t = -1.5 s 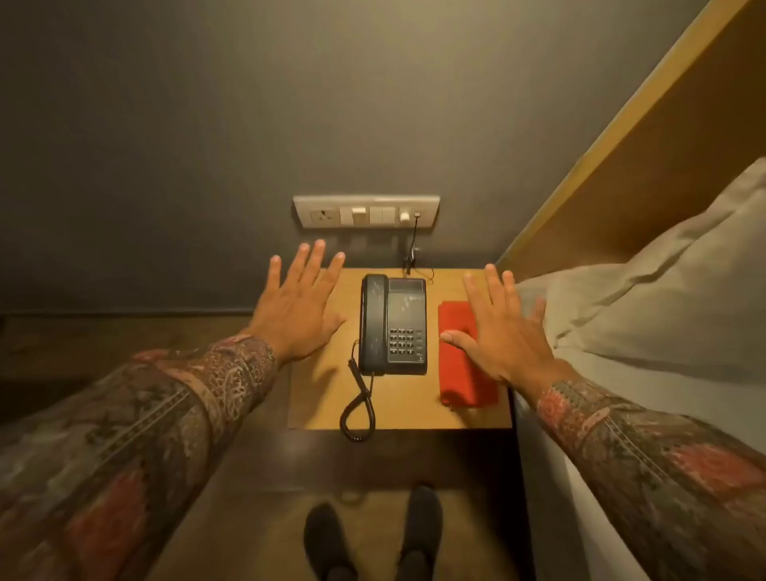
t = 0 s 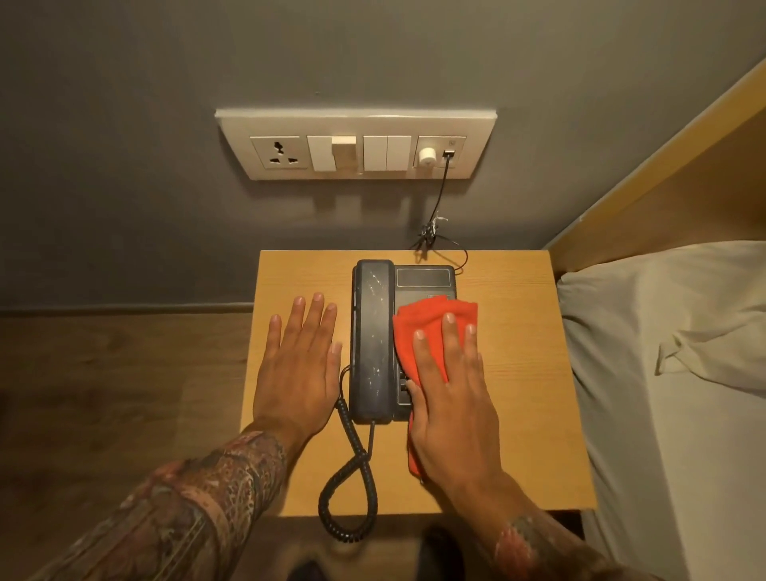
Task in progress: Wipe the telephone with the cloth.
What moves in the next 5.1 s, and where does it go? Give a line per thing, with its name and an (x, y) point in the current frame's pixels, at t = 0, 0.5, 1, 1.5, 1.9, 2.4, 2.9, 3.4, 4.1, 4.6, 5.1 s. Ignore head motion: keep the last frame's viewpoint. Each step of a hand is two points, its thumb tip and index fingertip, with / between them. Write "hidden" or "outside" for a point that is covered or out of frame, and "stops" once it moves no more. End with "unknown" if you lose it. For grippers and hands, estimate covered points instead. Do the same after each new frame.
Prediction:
red cloth: (439, 381) (435, 345) (390, 323) (391, 381) (386, 302) (393, 356) (417, 345) (422, 372) (421, 329) (423, 338) (424, 338)
right hand: (411, 381)/(426, 325) (404, 334)/(425, 285) (365, 291)/(381, 244) (350, 389)/(374, 332) (346, 280)/(372, 232) (353, 345)/(373, 292) (378, 334)/(404, 286) (398, 354)/(409, 317) (393, 324)/(412, 278) (393, 331)/(409, 293) (388, 302)/(407, 257)

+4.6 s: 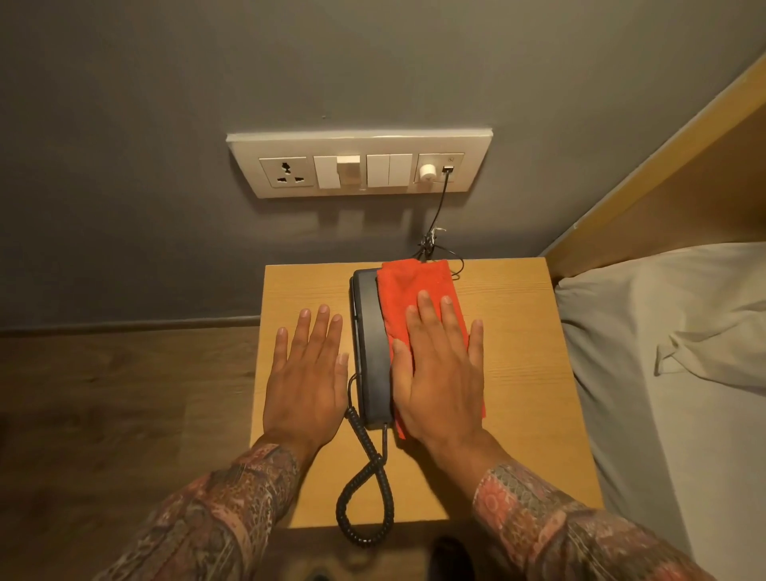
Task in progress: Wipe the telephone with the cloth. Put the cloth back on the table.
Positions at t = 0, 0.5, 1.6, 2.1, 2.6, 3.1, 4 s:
red cloth: (429, 345) (429, 345) (439, 334) (455, 391) (436, 337) (461, 414) (545, 393)
left hand: (340, 355)/(332, 315) (340, 356)/(331, 314) (342, 355)/(332, 314) (342, 356)/(333, 314) (340, 355)/(332, 314) (344, 355)/(335, 313) (352, 334)/(338, 291)
right hand: (400, 340)/(414, 302) (394, 311)/(410, 267) (415, 286)/(430, 246) (419, 384)/(432, 331) (407, 296)/(425, 255) (419, 415)/(426, 360) (493, 352)/(534, 303)

